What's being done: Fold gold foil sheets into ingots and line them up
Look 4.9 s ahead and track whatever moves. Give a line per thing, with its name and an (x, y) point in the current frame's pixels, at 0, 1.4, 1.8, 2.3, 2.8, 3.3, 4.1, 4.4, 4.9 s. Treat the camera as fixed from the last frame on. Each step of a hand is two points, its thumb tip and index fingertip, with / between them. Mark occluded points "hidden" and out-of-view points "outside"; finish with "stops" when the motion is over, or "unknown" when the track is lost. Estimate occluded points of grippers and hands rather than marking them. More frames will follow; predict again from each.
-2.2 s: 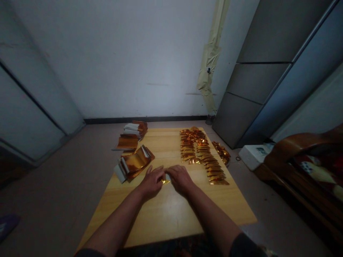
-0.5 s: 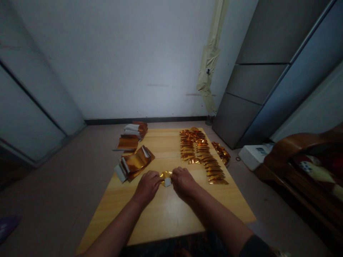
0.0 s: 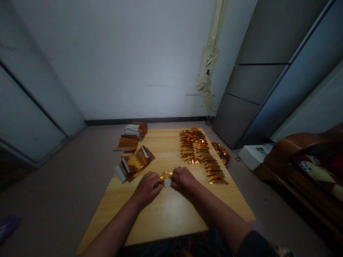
left hand: (161, 184)/(163, 184) (159, 179)/(160, 183) (159, 180)/(159, 184) (159, 179)/(158, 182) (159, 177)/(158, 180) (160, 176)/(157, 179) (158, 177)/(159, 180) (160, 176)/(161, 179) (159, 175)/(161, 178)
right hand: (171, 183)/(172, 181) (172, 176)/(172, 178) (172, 174)/(172, 177) (172, 173)/(173, 175) stops

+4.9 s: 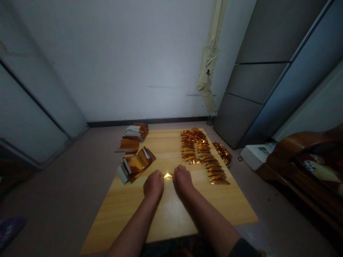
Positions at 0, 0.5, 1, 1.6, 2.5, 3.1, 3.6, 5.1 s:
left hand: (161, 176)/(162, 179) (162, 176)/(162, 178) (163, 177)/(164, 178) (163, 177)/(165, 176) (158, 178)/(158, 183) (159, 179)/(162, 179) (161, 178)/(162, 179) (164, 182)/(165, 175)
right hand: (174, 173)/(174, 174) (175, 174)/(175, 175) (179, 176)/(175, 176) (171, 177)/(167, 179) (172, 178)/(168, 178) (167, 177)/(167, 177) (168, 177)/(168, 176) (176, 181)/(172, 180)

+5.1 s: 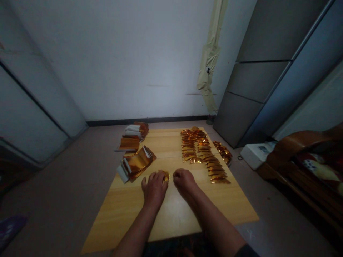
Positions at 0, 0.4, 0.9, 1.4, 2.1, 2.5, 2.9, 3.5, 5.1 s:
left hand: (165, 181)/(166, 174) (165, 183)/(165, 176) (165, 183)/(166, 178) (165, 183)/(165, 172) (165, 184)/(165, 174) (165, 183)/(164, 171) (164, 183)/(167, 173) (157, 176)/(159, 170) (158, 175)/(161, 170)
right hand: (176, 180)/(173, 179) (169, 180)/(171, 176) (171, 175)/(172, 173) (167, 170)/(171, 167) (171, 169)/(171, 167) (172, 170)/(170, 168) (170, 172)/(168, 173) (165, 175)/(166, 171) (162, 174)/(163, 171)

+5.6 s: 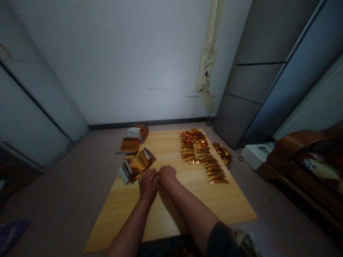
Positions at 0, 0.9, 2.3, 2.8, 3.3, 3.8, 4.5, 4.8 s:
gold foil ingot: (158, 175) (165, 174) (169, 175) stops
left hand: (155, 176)/(159, 173) (161, 176)/(167, 174) (170, 177)/(169, 179) (171, 177)/(168, 179) (170, 177)/(168, 179) (169, 177)/(168, 180) (168, 176)/(168, 179) (169, 174)/(171, 176)

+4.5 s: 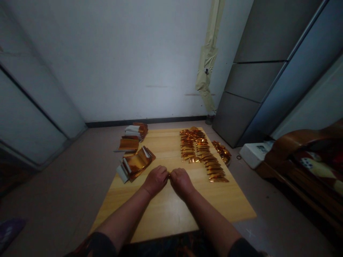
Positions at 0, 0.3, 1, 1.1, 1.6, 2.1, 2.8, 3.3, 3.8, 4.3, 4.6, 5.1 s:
gold foil ingot: (169, 175) (171, 175) (172, 175) (172, 175) (171, 175) (172, 174) (170, 175) (172, 174) (172, 174) (172, 174) (172, 174) (174, 168)
left hand: (168, 175)/(168, 177) (169, 173)/(171, 175) (168, 172)/(170, 175) (168, 172)/(170, 176) (170, 174)/(171, 177) (167, 172)/(170, 173) (165, 170)/(168, 171) (167, 171)/(170, 172) (168, 171)/(170, 171) (168, 171)/(170, 172) (168, 171)/(170, 172) (169, 172)/(168, 166)
right hand: (172, 176)/(171, 178) (173, 175)/(173, 176) (178, 173)/(177, 175) (178, 172)/(177, 175) (173, 174)/(174, 176) (177, 172)/(176, 175) (175, 173)/(174, 176) (176, 171)/(176, 175) (177, 171)/(177, 175) (177, 170)/(177, 175) (177, 172)/(177, 170) (183, 165)/(183, 168)

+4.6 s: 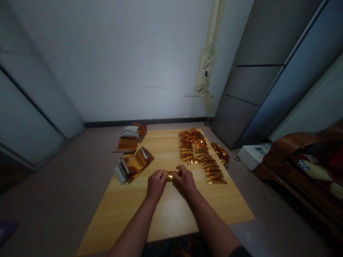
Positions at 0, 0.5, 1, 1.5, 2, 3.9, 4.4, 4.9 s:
gold foil ingot: (170, 176) (172, 169) (194, 142) (195, 142) (195, 139) hidden hidden hidden
gold foil sheet with white back: (135, 162) (135, 162) (135, 162) (135, 162) (135, 162) hidden hidden (156, 156)
right hand: (175, 174)/(175, 172) (181, 167)/(182, 169) (198, 143)/(197, 143) (198, 142)/(198, 142) (198, 140)/(199, 141) (175, 176)/(174, 180) (175, 176)/(175, 180) (163, 195)/(160, 194)

